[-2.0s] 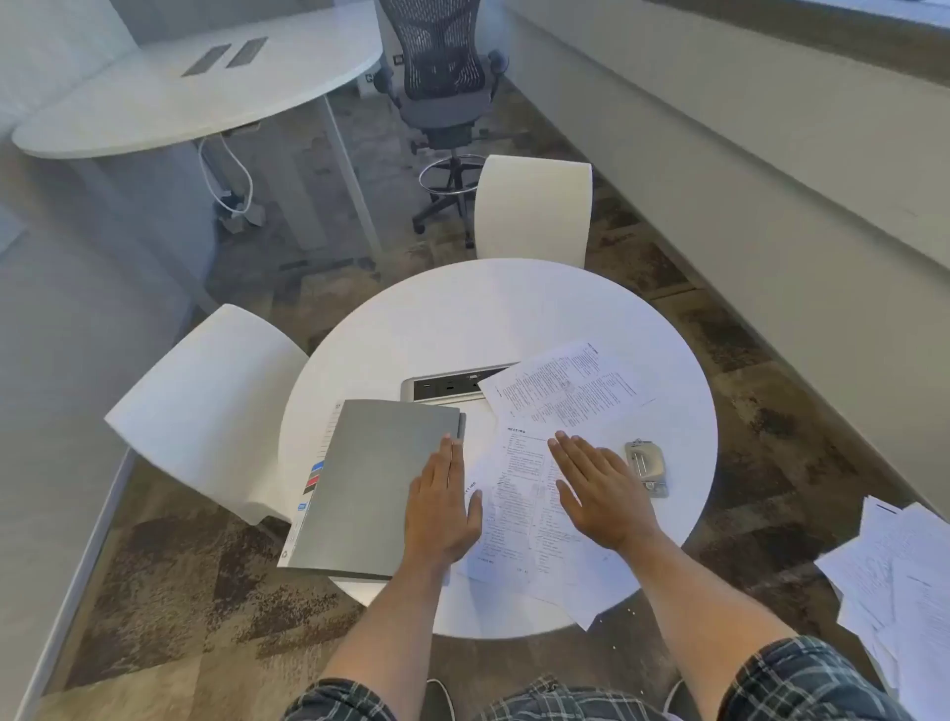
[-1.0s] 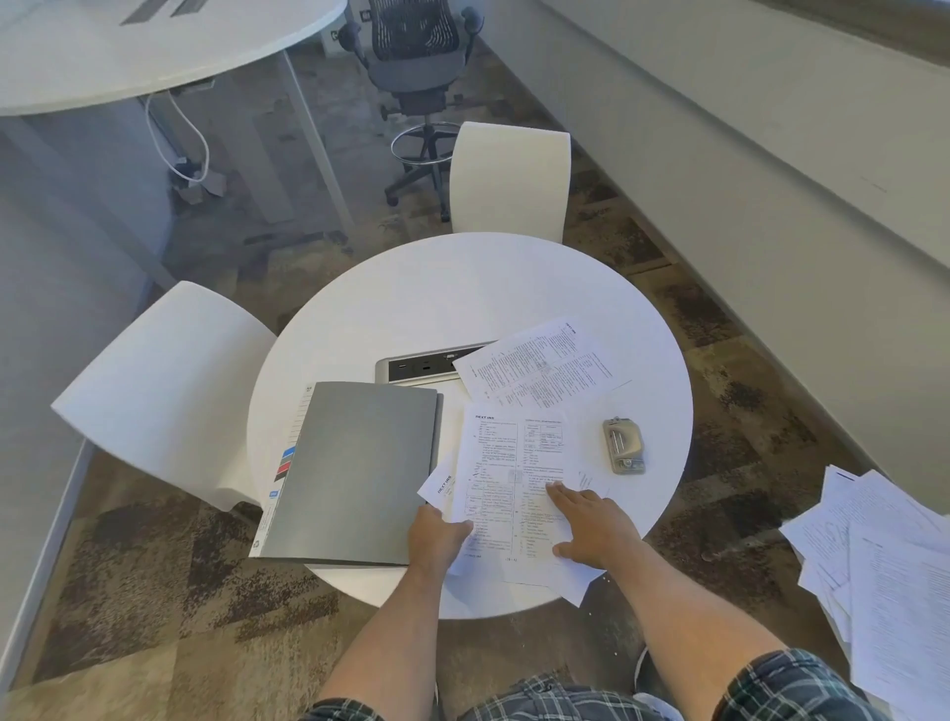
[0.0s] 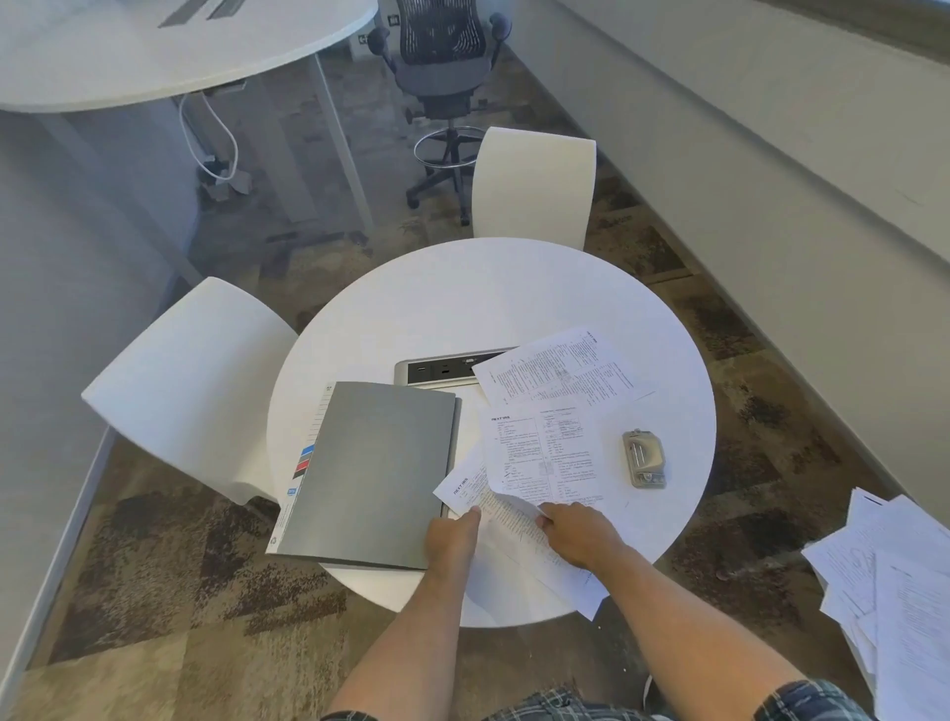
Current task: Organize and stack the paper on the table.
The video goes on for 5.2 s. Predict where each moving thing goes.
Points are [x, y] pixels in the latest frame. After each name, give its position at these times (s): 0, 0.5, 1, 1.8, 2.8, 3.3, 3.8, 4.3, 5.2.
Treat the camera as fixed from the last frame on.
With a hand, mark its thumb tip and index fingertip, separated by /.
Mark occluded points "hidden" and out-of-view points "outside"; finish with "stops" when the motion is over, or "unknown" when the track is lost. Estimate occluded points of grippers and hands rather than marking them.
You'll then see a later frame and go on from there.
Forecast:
printed paper sheet: [561, 372] [561, 372] [561, 372] [561, 372] [560, 378] [562, 379] [550, 386] [553, 406] [477, 466]
printed paper sheet: [543, 464] [541, 451] [536, 475] [525, 521] [490, 513] [477, 515] [477, 521] [480, 523] [482, 575]
printed paper sheet: [512, 543] [510, 517] [501, 478] [479, 502] [481, 510] [469, 513] [469, 519] [472, 522] [459, 575]
left hand: [476, 511]/[470, 525] [486, 508]/[493, 497] [459, 454]/[477, 461] [459, 480]/[461, 455] [446, 512]/[444, 496] [438, 509]/[436, 496] [440, 515]/[440, 500] [439, 519]/[436, 502] [428, 479]/[433, 475]
right hand: [547, 514]/[547, 517] [540, 515]/[526, 493] [547, 544]/[507, 518] [523, 475]/[542, 473] [548, 481]/[534, 455] [557, 490]/[537, 465] [564, 481]/[556, 469] [563, 485]/[549, 467] [529, 527]/[510, 533]

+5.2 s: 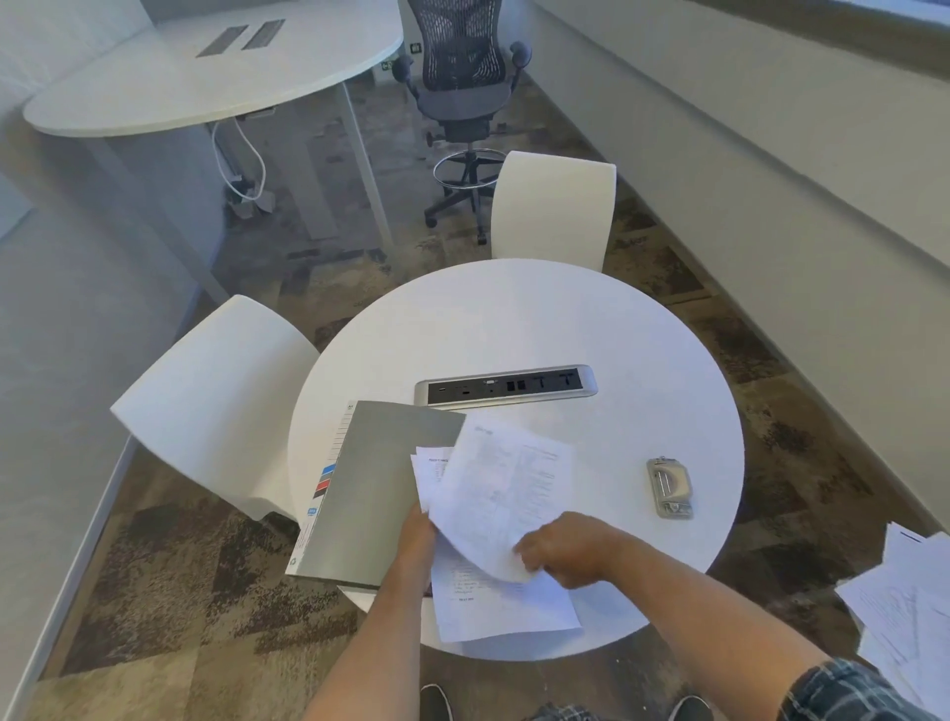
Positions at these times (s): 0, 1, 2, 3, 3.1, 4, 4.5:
printed paper sheet: [502, 494] [508, 503] [532, 458] [547, 484] [544, 479] [555, 475] [549, 496]
left hand: [450, 503]/[454, 500] [483, 496]/[492, 462] [513, 500]/[501, 467] [499, 489]/[498, 473] [497, 487]/[497, 471] [481, 506]/[487, 506] [479, 519]/[483, 519]
right hand: [552, 556]/[532, 563] [549, 476]/[545, 482] [565, 497]/[568, 469] [582, 493]/[586, 481] [583, 484]/[590, 475] [603, 502]/[597, 489] [606, 507]/[598, 499]

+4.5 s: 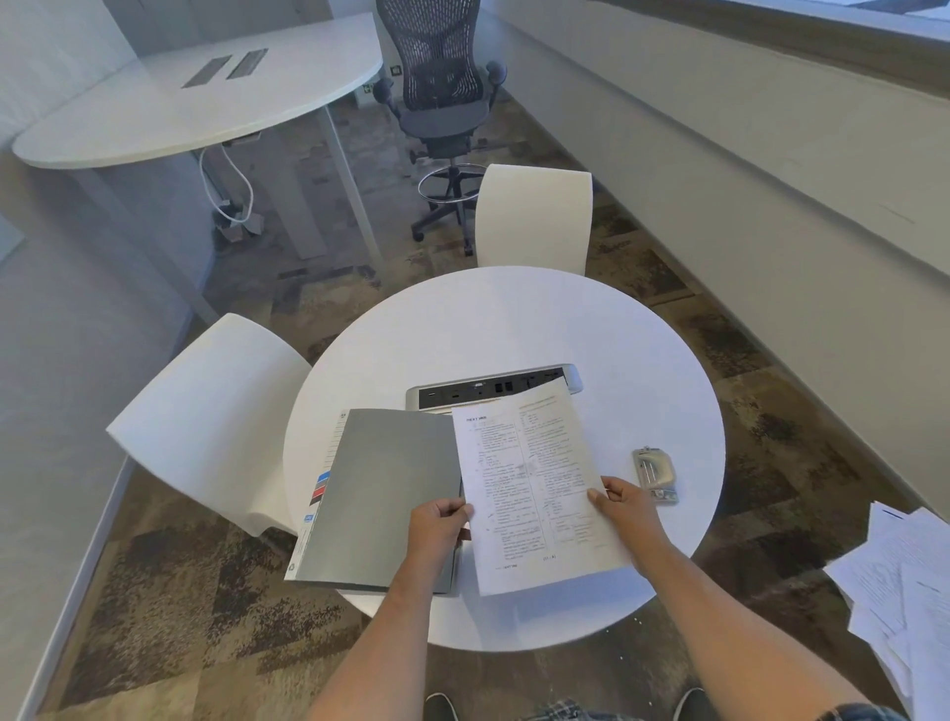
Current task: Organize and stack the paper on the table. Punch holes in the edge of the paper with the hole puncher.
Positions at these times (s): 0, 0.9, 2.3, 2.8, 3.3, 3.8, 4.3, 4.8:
metal hole puncher: [655, 474] [651, 464] [616, 487] stops
printed paper sheet: [536, 488] [536, 516] [543, 503] [543, 506] [542, 503] [545, 503] [554, 503] [561, 504]
left hand: [471, 514]/[475, 514] [483, 544]/[484, 534] [484, 537]/[486, 537] [484, 533]/[487, 532] [483, 533]/[487, 534] [484, 534]/[489, 534] [498, 531]/[501, 533] [502, 528]/[506, 531]
right hand: [592, 495]/[584, 488] [643, 492]/[637, 496] [639, 486]/[636, 485] [638, 486]/[636, 486] [636, 485]/[636, 483] [637, 486]/[637, 484] [639, 486]/[636, 485] [634, 486]/[632, 494]

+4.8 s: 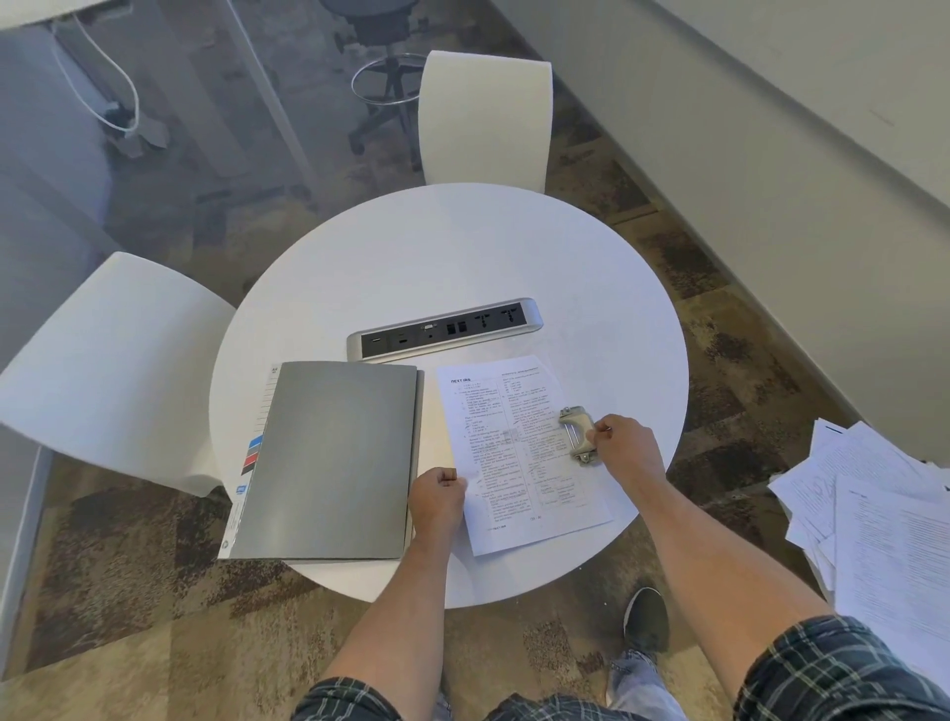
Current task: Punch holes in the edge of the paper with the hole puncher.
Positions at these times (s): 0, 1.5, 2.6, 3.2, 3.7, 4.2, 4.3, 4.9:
left hand: [459, 483]/[463, 486] [454, 485]/[463, 484] [458, 473]/[448, 474] stops
right hand: [597, 431]/[595, 438] [585, 434]/[603, 441] [577, 436]/[604, 445] [575, 435]/[605, 437] [576, 434]/[611, 436] [577, 435]/[615, 438] stops

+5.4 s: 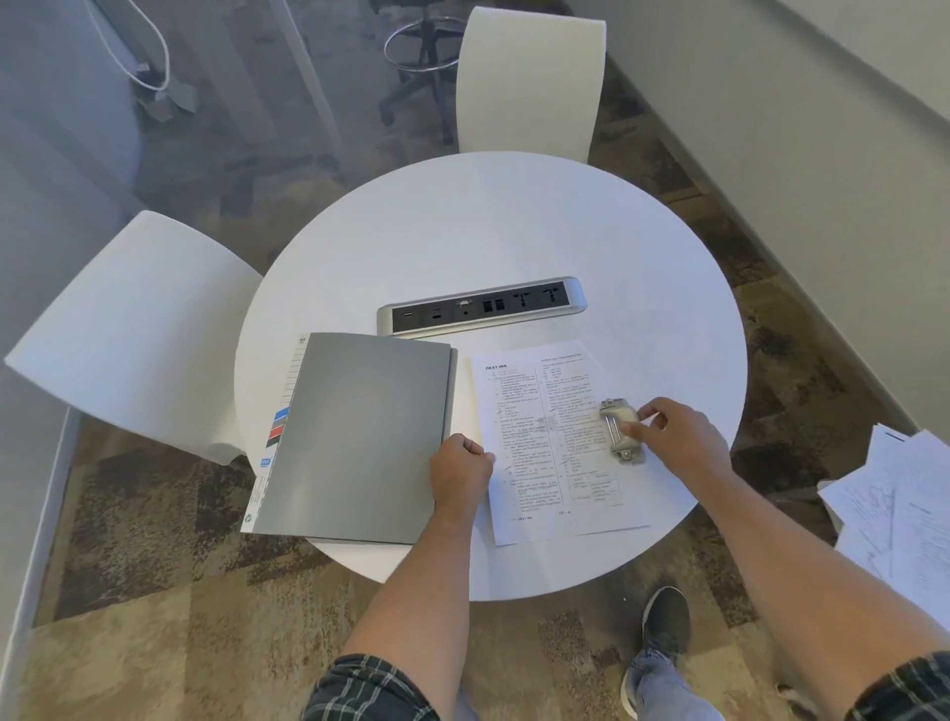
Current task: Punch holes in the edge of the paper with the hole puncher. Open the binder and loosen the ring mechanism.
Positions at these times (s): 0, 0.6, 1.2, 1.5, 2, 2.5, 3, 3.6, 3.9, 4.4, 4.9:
metal hole puncher: [622, 430] [637, 428] [670, 408] [673, 401] [688, 402] stops
printed paper sheet: [555, 440] [554, 443] [563, 442] [586, 432] [592, 426] [594, 426] [607, 430] stops
left hand: [490, 459]/[482, 460] [488, 460]/[483, 459] [494, 457]/[489, 456] [522, 448]/[515, 445] [540, 445]/[533, 443] [464, 483]/[463, 467] [435, 530]/[378, 457] [436, 538]/[377, 461] [425, 543]/[384, 465] [408, 550]/[390, 463] [407, 538]/[418, 478]
right hand: [622, 424]/[640, 425] [640, 414]/[656, 420] [683, 396]/[697, 404] [692, 397]/[706, 386] [618, 454]/[616, 431] [619, 451]/[610, 434] [452, 484]/[452, 448] [427, 480]/[437, 444] [429, 469]/[450, 435] [426, 469]/[439, 442] [420, 463]/[432, 457]

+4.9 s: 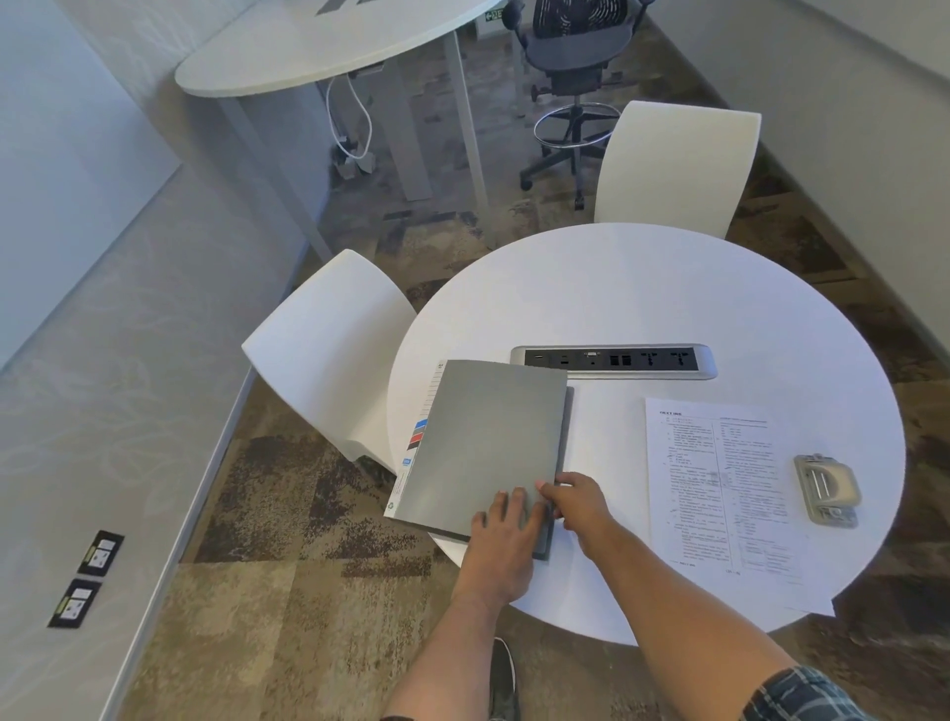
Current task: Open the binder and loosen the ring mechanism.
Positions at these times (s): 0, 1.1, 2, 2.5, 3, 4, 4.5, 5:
gray ring binder: [481, 453] [568, 463] [495, 470] stops
left hand: [520, 553]/[538, 500] [550, 512]/[530, 478] [392, 509]/[354, 455] [491, 523]/[497, 470] [497, 513]/[504, 485] [502, 503]/[505, 489] [504, 501]/[505, 483] [513, 501]/[497, 475]
right hand: [539, 488]/[549, 486] [595, 526]/[597, 477] [597, 540]/[596, 485] [560, 509]/[542, 462] [511, 503]/[518, 476] [511, 517]/[509, 486] unknown

